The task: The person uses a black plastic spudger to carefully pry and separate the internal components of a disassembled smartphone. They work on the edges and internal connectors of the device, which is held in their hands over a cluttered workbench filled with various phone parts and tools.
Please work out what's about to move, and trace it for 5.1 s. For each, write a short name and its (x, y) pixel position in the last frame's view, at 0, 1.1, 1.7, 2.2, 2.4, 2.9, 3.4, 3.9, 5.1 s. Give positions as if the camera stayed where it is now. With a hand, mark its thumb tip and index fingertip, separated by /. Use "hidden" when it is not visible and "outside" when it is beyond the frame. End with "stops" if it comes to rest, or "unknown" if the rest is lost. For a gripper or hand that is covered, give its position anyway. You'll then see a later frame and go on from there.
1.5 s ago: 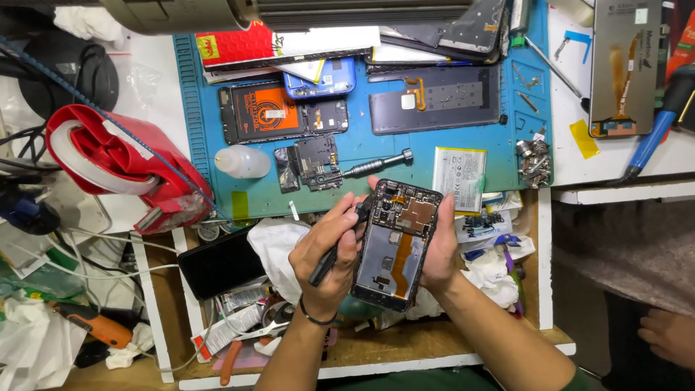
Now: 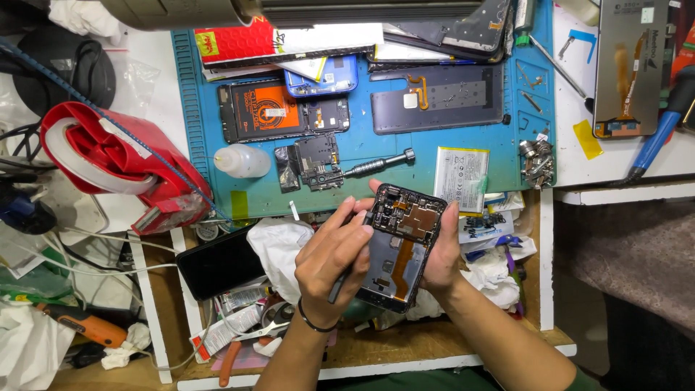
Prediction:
black plastic spudger: (343, 274) (346, 264) (333, 255) (330, 253) (330, 253) (332, 260) (334, 265) (328, 261) (334, 277)
left hand: (366, 250)/(370, 229) (368, 236)/(373, 223) (356, 230)/(362, 220) (351, 229)/(359, 219) (351, 227)/(357, 219) (356, 230)/(362, 219) (356, 235)/(363, 224) (350, 232)/(358, 223) (352, 252)/(359, 240)
right hand: (455, 206)/(372, 185) (452, 209)/(374, 177) (444, 207)/(368, 182) (443, 210)/(371, 189) (443, 209)/(370, 189) (443, 202)/(369, 187) (445, 212)/(366, 189) (443, 202)/(365, 190) (444, 217)/(359, 201)

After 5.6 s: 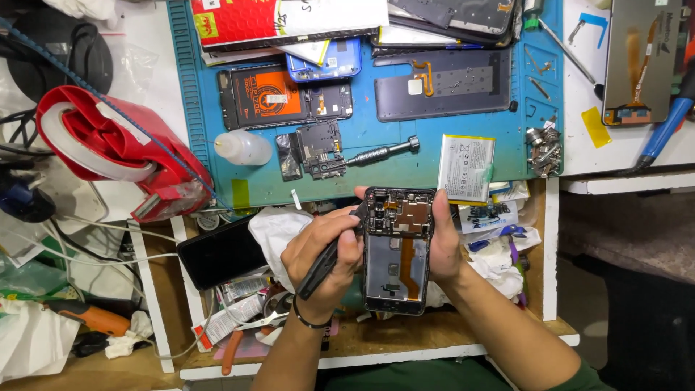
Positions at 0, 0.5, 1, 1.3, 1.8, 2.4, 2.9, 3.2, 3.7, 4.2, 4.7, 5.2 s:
black plastic spudger: (328, 260) (327, 259) (328, 260) (334, 264) (325, 253) (324, 256) (328, 268) (335, 273) (342, 277) (345, 278) (354, 270) (341, 268)
left hand: (349, 226)/(357, 222) (349, 225)/(357, 221) (349, 225)/(357, 221) (355, 229)/(362, 222) (345, 222)/(355, 218) (345, 227)/(354, 222) (347, 233)/(351, 222) (359, 237)/(356, 229) (367, 242)/(357, 232) (369, 242)/(358, 235) (382, 261)/(362, 227) (361, 253)/(356, 223)
right hand: (438, 202)/(362, 191) (439, 189)/(362, 191) (441, 188)/(359, 193) (433, 196)/(363, 186) (435, 197)/(364, 193) (440, 192)/(360, 194) (430, 186)/(350, 202) (424, 184)/(346, 207) (421, 184)/(344, 213) (425, 184)/(342, 211) (427, 183)/(352, 203) (432, 181)/(350, 201)

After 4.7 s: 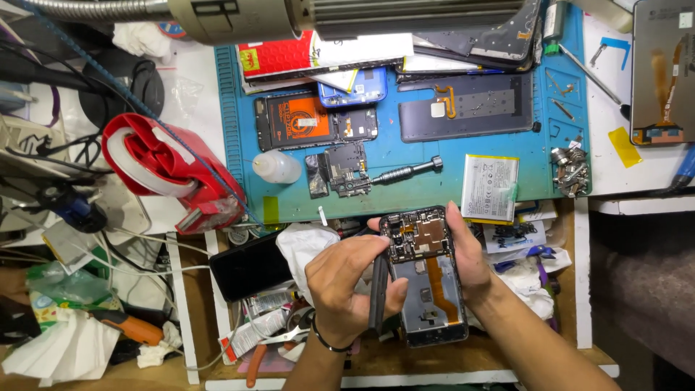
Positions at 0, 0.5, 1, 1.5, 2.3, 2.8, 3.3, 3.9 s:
black plastic spudger: (379, 285) (366, 282) (362, 281) (365, 281) (362, 268) (364, 269) (356, 262) (315, 267)
left hand: (408, 277)/(387, 243) (386, 268)/(381, 239) (381, 265)/(379, 238) (384, 266)/(381, 238) (380, 253)/(379, 227) (381, 255)/(378, 228) (372, 250)/(377, 229) (323, 257)/(329, 236)
right hand: (451, 201)/(376, 220) (455, 199)/(375, 218) (457, 199)/(374, 220) (457, 200)/(376, 219) (459, 198)/(380, 211) (465, 197)/(380, 211) (460, 198)/(374, 210) (461, 192)/(373, 207)

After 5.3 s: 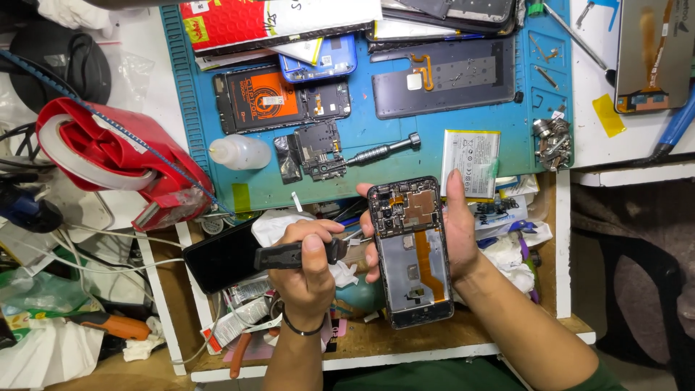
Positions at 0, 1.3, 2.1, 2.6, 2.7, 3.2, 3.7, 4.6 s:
opened smartphone with orange flex cable: (410, 252) (399, 296) (417, 293) (373, 247) (371, 247) (444, 229) (461, 208) (472, 217)
black plastic spudger: (299, 255) (300, 241) (328, 260) (245, 278) (239, 280) (304, 265) (306, 285) (341, 291)
left hand: (311, 237)/(328, 240) (333, 236)/(353, 240) (376, 273)/(345, 262) (268, 265)/(279, 260) (257, 267)/(275, 260) (298, 255)/(336, 243) (347, 270)/(327, 238) (381, 258)/(376, 258)
right hand: (457, 172)/(358, 188) (406, 217)/(340, 225) (414, 192)/(344, 237) (402, 212)/(341, 195) (388, 260)/(350, 191) (433, 263)/(412, 194) (489, 220)/(420, 185) (503, 242)/(410, 193)

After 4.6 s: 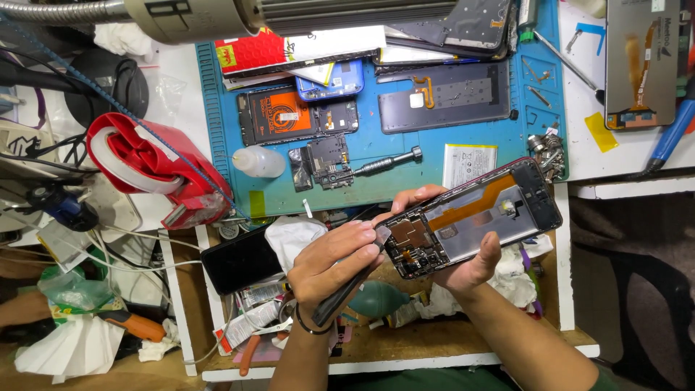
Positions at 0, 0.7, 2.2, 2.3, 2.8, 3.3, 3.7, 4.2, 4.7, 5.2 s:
opened smartphone with orange flex cable: (469, 218) (460, 217) (469, 229) (468, 230) (474, 235) (465, 210) (463, 214) (469, 211) (461, 213) (464, 215)
black plastic spudger: (347, 283) (334, 278) (343, 281) (346, 283) (351, 275) (329, 249) (346, 279) (346, 277) (339, 283) (350, 288)
left hand: (384, 255)/(380, 254) (374, 250)/(366, 244) (378, 245)/(376, 248) (377, 242)/(378, 247) (382, 235)/(384, 236) (365, 227)/(361, 221) (379, 238)/(379, 241) (381, 240)/(381, 243) (384, 250)/(379, 247) (387, 249)/(386, 254)
right hand: (498, 240)/(413, 197) (488, 224)/(417, 195) (477, 262)/(417, 204) (478, 265)/(416, 204) (470, 256)/(422, 199) (483, 218)/(408, 193) (477, 222)/(414, 195) (488, 214)/(418, 196) (484, 212)/(409, 200) (485, 218)/(409, 202)

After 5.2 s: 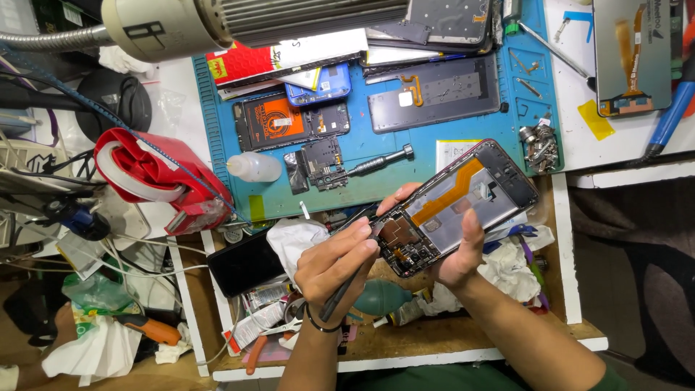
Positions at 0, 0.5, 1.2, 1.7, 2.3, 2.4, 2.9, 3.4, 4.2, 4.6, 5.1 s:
opened smartphone with orange flex cable: (454, 209) (451, 208) (460, 209) (444, 202) (441, 201) (440, 201) (436, 199) (434, 198) (440, 183) (435, 184) (445, 187)
black plastic spudger: (344, 285) (329, 260) (352, 274) (332, 251) (328, 250) (328, 251) (327, 247) (325, 245) (338, 258) (329, 253) (343, 265)
left hand: (379, 245)/(378, 250) (368, 235)/(365, 231) (383, 236)/(385, 237) (365, 229)/(364, 225) (366, 230)/(364, 225) (365, 230)/(363, 226) (361, 229)/(360, 224) (360, 227)/(358, 223) (368, 227)/(369, 218) (364, 226)/(362, 220) (374, 231)/(373, 225)
right hand: (474, 210)/(401, 198) (472, 212)/(394, 201) (472, 213)/(407, 197) (466, 197)/(393, 196) (461, 194)/(391, 195) (459, 194)/(390, 197) (454, 191)/(387, 194) (453, 189)/(387, 192) (412, 205)/(392, 182) (398, 209)/(388, 187) (404, 209)/(393, 189)

